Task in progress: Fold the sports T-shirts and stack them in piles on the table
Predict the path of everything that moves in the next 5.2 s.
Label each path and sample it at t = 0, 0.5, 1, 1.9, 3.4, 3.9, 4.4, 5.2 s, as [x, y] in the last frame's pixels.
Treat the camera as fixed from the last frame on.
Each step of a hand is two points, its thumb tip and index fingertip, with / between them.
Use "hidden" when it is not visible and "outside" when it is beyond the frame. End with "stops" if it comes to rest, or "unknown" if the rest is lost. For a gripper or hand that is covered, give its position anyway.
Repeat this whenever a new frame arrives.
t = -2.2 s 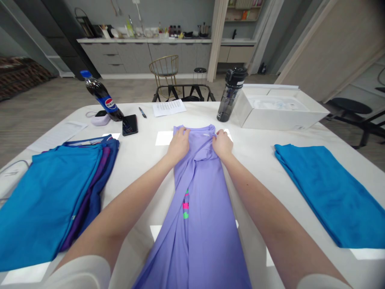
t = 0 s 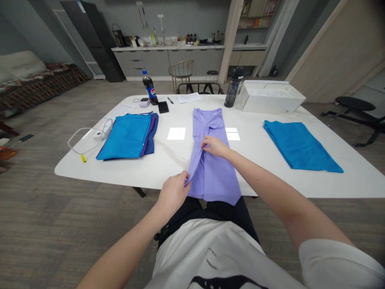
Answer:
lavender T-shirt: [210, 151] [213, 149] [212, 150] [214, 133] [211, 134] [211, 128] stops
left hand: [189, 182]/[190, 180] [202, 181]/[205, 180] [192, 178]/[202, 184] [202, 138]/[202, 139] [199, 123]/[197, 126] [199, 106]/[199, 107] [207, 112]/[207, 109] [211, 126]/[209, 121]
right hand: [204, 148]/[201, 149] [208, 156]/[211, 156] [214, 159]/[214, 159] [232, 137]/[230, 140] [223, 129]/[227, 131] [221, 106]/[222, 109] [213, 110]/[213, 108] [211, 113]/[212, 110]

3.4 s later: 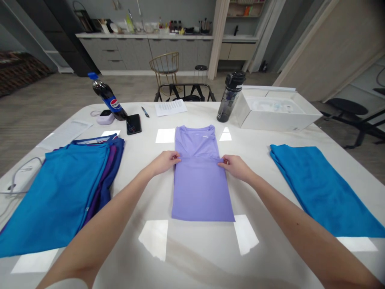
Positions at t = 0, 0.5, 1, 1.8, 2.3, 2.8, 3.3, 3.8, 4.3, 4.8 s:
lavender T-shirt: [200, 174] [199, 153] [200, 156] [200, 163] [200, 166] [200, 184] [203, 221] [211, 276] [224, 288] [211, 218]
left hand: [182, 160]/[179, 163] [182, 126]/[182, 126] [194, 135]/[194, 129] [200, 160]/[197, 149] [199, 159]/[197, 150] [200, 180]/[198, 166] [176, 196]/[180, 189] [171, 236]/[177, 233] [179, 197]/[179, 192] [179, 161]/[175, 159]
right hand: [218, 164]/[223, 167] [212, 126]/[214, 129] [202, 132]/[202, 126] [199, 136]/[200, 129] [203, 168]/[203, 157] [203, 174]/[204, 161] [226, 194]/[221, 187] [237, 233]/[231, 230] [231, 195]/[230, 190] [219, 161]/[220, 160]

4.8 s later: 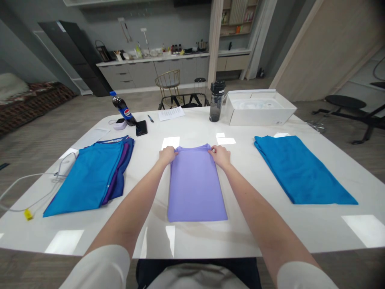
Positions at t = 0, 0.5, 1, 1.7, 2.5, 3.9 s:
lavender T-shirt: [196, 182] [205, 190] [331, 208] [299, 167] [293, 165] [293, 165]
blue T-shirt with white logos: [87, 176] [87, 176] [87, 176] [87, 176] [87, 176] [165, 162]
left hand: [177, 153]/[175, 153] [186, 151]/[187, 151] [294, 155]/[289, 156] [256, 141]/[254, 137] [168, 169]/[172, 168] [212, 170]/[214, 173]
right hand: [209, 151]/[211, 151] [230, 159]/[228, 160] outside [293, 146]/[297, 139] [173, 170]/[171, 169] [210, 153]/[211, 150]

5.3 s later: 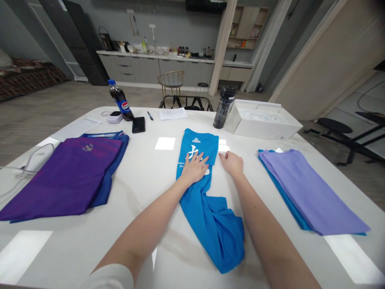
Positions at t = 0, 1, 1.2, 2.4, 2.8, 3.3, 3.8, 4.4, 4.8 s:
blue T-shirt with white logos: [201, 191] [192, 179] [189, 175] [197, 167] [200, 169] [201, 169] [199, 172] [202, 170] [201, 168]
left hand: [208, 165]/[209, 157] [182, 153]/[183, 148] [152, 133]/[155, 135] [163, 158]/[163, 141] [171, 154]/[178, 149] [169, 160]/[171, 146] [179, 149]/[181, 147] [183, 135]/[178, 130] [165, 139]/[161, 129]
right hand: [221, 154]/[225, 159] [220, 155]/[224, 160] [219, 155]/[224, 161] [220, 153]/[221, 158] [213, 157]/[218, 155] [252, 154]/[253, 155] [207, 151]/[209, 146] [208, 141]/[210, 136] [227, 149]/[230, 142]

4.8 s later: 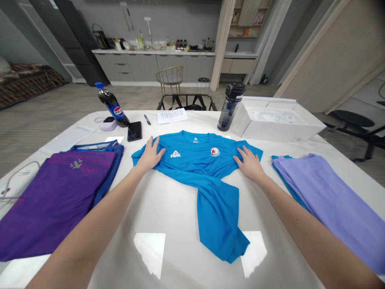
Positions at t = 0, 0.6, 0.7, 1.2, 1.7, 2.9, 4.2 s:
blue T-shirt with white logos: [206, 177] [205, 175] [204, 174] [205, 172] [207, 173] [195, 219] [197, 228]
left hand: [164, 148]/[158, 136] [183, 150]/[179, 142] [183, 147]/[180, 140] [183, 143]/[184, 137] [210, 186]/[214, 177] outside/[157, 288] outside
right hand: [235, 156]/[238, 148] [216, 151]/[221, 144] [217, 149]/[221, 141] [222, 142]/[225, 137] [225, 190]/[230, 186] [303, 274]/[295, 269] outside

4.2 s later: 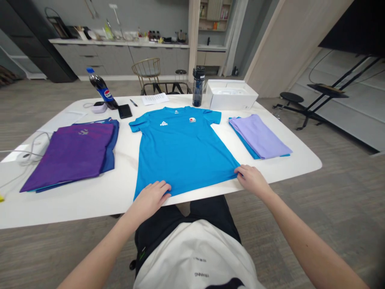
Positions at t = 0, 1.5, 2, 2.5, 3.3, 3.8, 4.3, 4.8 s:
left hand: [170, 194]/[170, 192] [152, 123]/[148, 120] [140, 115]/[139, 116] [134, 114]/[132, 115] [172, 111]/[169, 110] [170, 108]/[167, 104] [172, 117]/[167, 113] [179, 145]/[182, 137]
right hand: [240, 174]/[234, 174] [189, 128]/[189, 125] [198, 112]/[200, 111] [197, 113]/[200, 110] [183, 111]/[186, 110] [188, 106]/[189, 104] [187, 117]/[189, 113] [187, 143]/[183, 139]

